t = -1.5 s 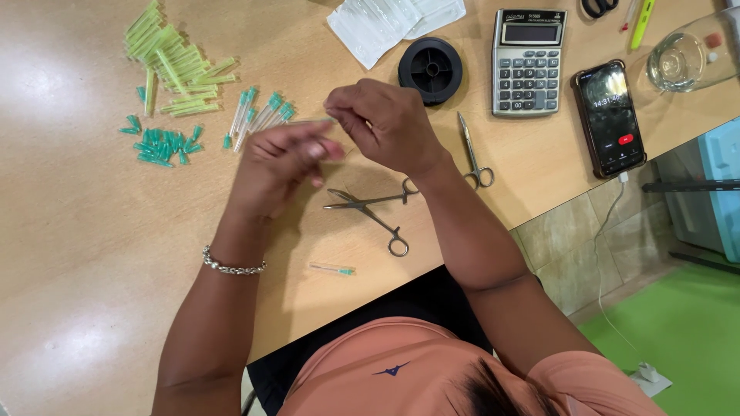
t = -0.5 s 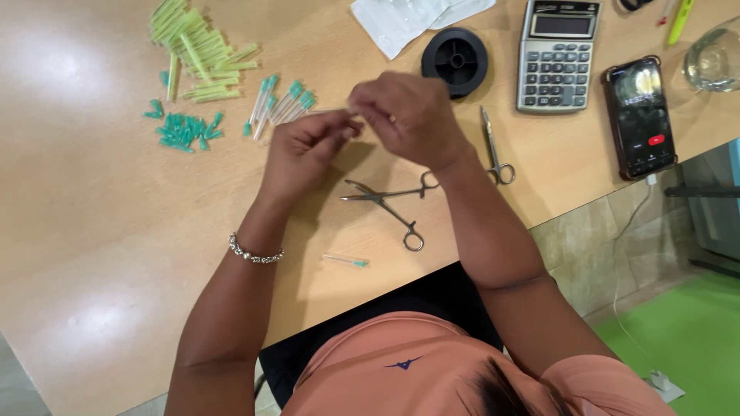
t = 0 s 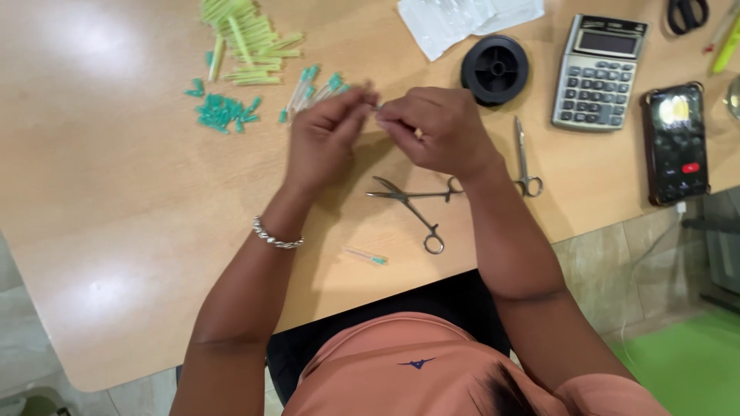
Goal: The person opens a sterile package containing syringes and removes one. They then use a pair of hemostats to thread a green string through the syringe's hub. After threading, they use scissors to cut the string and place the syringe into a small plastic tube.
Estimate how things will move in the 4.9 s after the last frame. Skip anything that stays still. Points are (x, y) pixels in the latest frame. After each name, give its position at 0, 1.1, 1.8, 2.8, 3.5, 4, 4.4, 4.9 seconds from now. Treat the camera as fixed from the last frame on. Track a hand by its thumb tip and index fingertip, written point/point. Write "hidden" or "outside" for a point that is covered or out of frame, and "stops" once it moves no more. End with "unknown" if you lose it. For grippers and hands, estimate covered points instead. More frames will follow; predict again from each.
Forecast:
needle with green thread: (376, 109) (380, 108) (385, 134) (372, 125) (351, 154) (345, 154) (343, 154) (397, 101)
left hand: (369, 108)/(371, 93) (372, 119)/(378, 103) (386, 147)/(373, 114) (372, 133)/(370, 121) (348, 156)/(350, 152) (341, 161)/(345, 155) (344, 158)/(339, 168) (350, 262)/(343, 248)
right hand: (383, 113)/(383, 115) (387, 104)/(387, 108) (390, 135)/(376, 94) (377, 115)/(378, 116) (351, 158)/(330, 139) (342, 157)/(336, 151) (346, 150)/(340, 155) (399, 92)/(403, 101)

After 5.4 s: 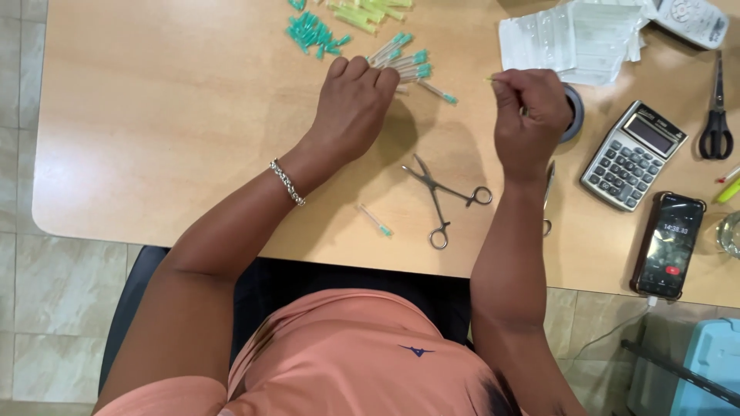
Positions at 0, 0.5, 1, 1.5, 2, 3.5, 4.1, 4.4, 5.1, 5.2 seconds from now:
needle with green thread: (491, 79) (460, 88) (435, 98) (433, 99) (428, 103) (429, 106) (422, 116) (424, 113) (428, 105) (429, 104)
small clear plastic tube: (398, 89) (425, 111) (419, 99) (419, 99) (418, 100) (417, 102) (406, 106) (412, 106) (419, 102) (420, 100)
left hand: (362, 94)/(377, 96) (413, 115)/(422, 107) (411, 107)/(425, 100) (412, 108)/(427, 101) (414, 109)/(427, 105) (413, 107)/(431, 101) (419, 118)/(421, 119) (421, 115)/(425, 120) (417, 106)/(431, 114) (417, 107)/(431, 113)
right hand: (499, 78)/(498, 80) (464, 84)/(463, 86) (441, 93)/(442, 95) (441, 92)/(440, 95) (433, 96)/(432, 98) (437, 104)/(442, 91) (418, 125)/(427, 104) (419, 120)/(426, 106) (424, 107)/(438, 91) (424, 106)/(437, 93)

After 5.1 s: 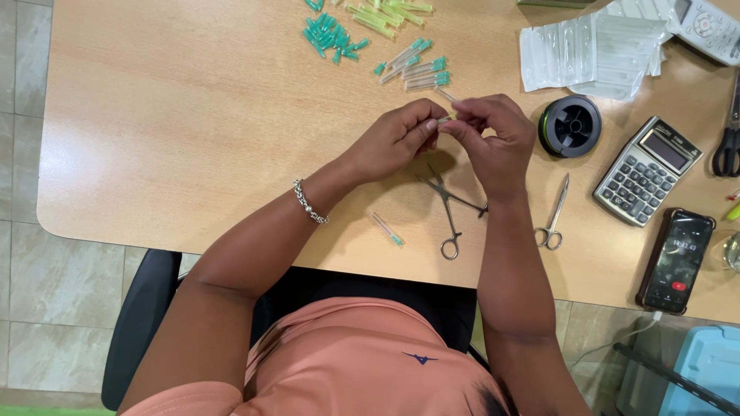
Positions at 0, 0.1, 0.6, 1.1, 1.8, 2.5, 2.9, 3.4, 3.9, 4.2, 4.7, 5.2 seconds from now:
black spool of green line: (570, 127) (570, 127) (570, 127) (570, 127) (570, 127) (591, 119) (535, 148) (536, 241) (540, 265) (532, 250) (559, 254) (570, 273)
length of green string: hidden hidden hidden hidden hidden hidden hidden hidden (505, 240) (478, 202) (438, 154) (424, 159)
left hand: (434, 119)/(447, 127) (434, 119)/(447, 126) (430, 117)/(444, 124) (428, 113)/(442, 116) (398, 10)/(410, 4) (465, 69)/(470, 56) (488, 172)/(503, 149) (499, 231)/(510, 233) (490, 247)/(500, 246) (451, 190)/(464, 188) (378, 124)/(405, 116) (360, 113)/(388, 114)
right hand: (441, 121)/(456, 105) (441, 120)/(456, 108) (438, 116)/(444, 107) (437, 112)/(445, 108) (558, 88)/(559, 77) (552, 128)/(611, 89) (500, 171)/(563, 114) (580, 262)/(557, 198) (597, 289)/(546, 226) (579, 272)/(548, 211) (602, 291)/(601, 214) (619, 300)/(575, 212)

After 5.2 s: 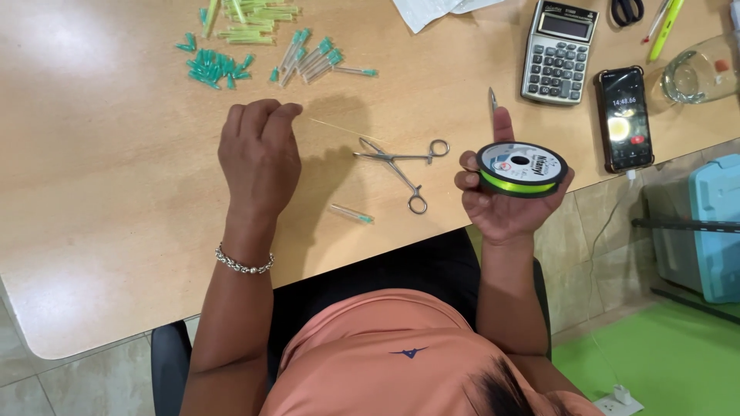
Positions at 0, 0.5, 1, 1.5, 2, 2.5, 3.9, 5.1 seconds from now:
black spool of green line: (521, 169) (508, 139) (539, 133) (527, 145) (556, 148) (521, 157) (454, 205) (511, 83)
length of green string: (347, 131) (376, 159) (382, 146) hidden hidden hidden (379, 151) hidden
left hand: (273, 118)/(296, 107) (279, 152)/(300, 163) (260, 146)/(271, 153) (222, 140)/(227, 163) (224, 144)/(227, 144) (202, 134)/(199, 123) (330, 102)/(333, 119) outside
right hand: (573, 170)/(502, 114) (515, 159)/(539, 117) (581, 138)/(533, 108) (574, 155)/(541, 100) (606, 163)/(569, 101) (572, 166)/(527, 107) (459, 192)/(418, 167) (482, 99)/(480, 88)

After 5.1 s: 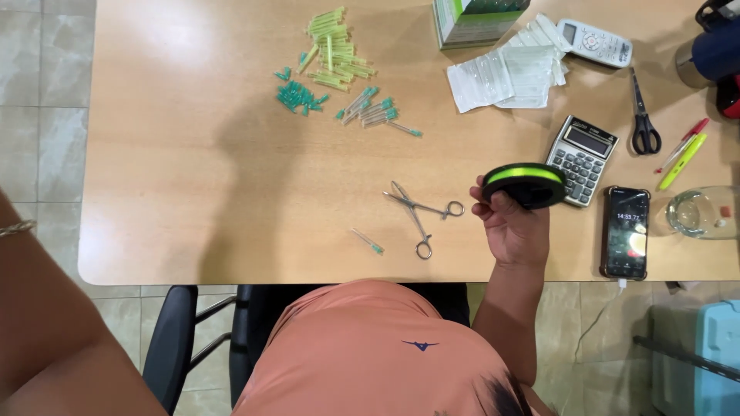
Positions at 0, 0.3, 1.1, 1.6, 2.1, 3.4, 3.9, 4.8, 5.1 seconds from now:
black spool of green line: (524, 185) (534, 164) (510, 168) (499, 164) (490, 144) stops
small steel scissors: hidden hidden hidden hidden hidden (505, 204) (484, 179) (504, 179) (504, 179)
length of green string: hidden hidden hidden (470, 176) (463, 165) (464, 166) (462, 163) (446, 185) (438, 187)
left hand: (227, 18)/(242, 20) (236, 44)/(249, 41) (391, 134)/(399, 102) (465, 171)/(464, 171) (461, 167)/(457, 166) (457, 165)/(456, 165) (458, 164)/(456, 164) (430, 165)/(434, 168) (440, 187)/(441, 188)
right hand: (497, 191)/(497, 181) (514, 169)/(512, 165) (483, 172)/(498, 163) (484, 165)/(508, 162) (488, 152)/(528, 155) (479, 219)/(476, 227) (465, 194)/(457, 209) (460, 203)/(465, 191) (434, 196)/(442, 188)

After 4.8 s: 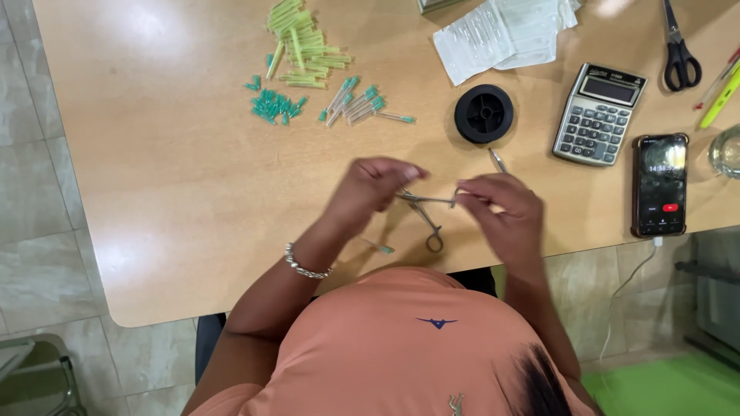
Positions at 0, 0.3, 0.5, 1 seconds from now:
length of green string: (441, 181) (432, 185) (429, 168) (392, 136)
left hand: (418, 168)/(423, 168) (433, 188)/(435, 187) (424, 161)/(421, 176) (383, 146)/(386, 133)
right hand: (460, 194)/(463, 182) (430, 194)/(437, 185) (432, 169)/(437, 162) (398, 135)/(399, 131)

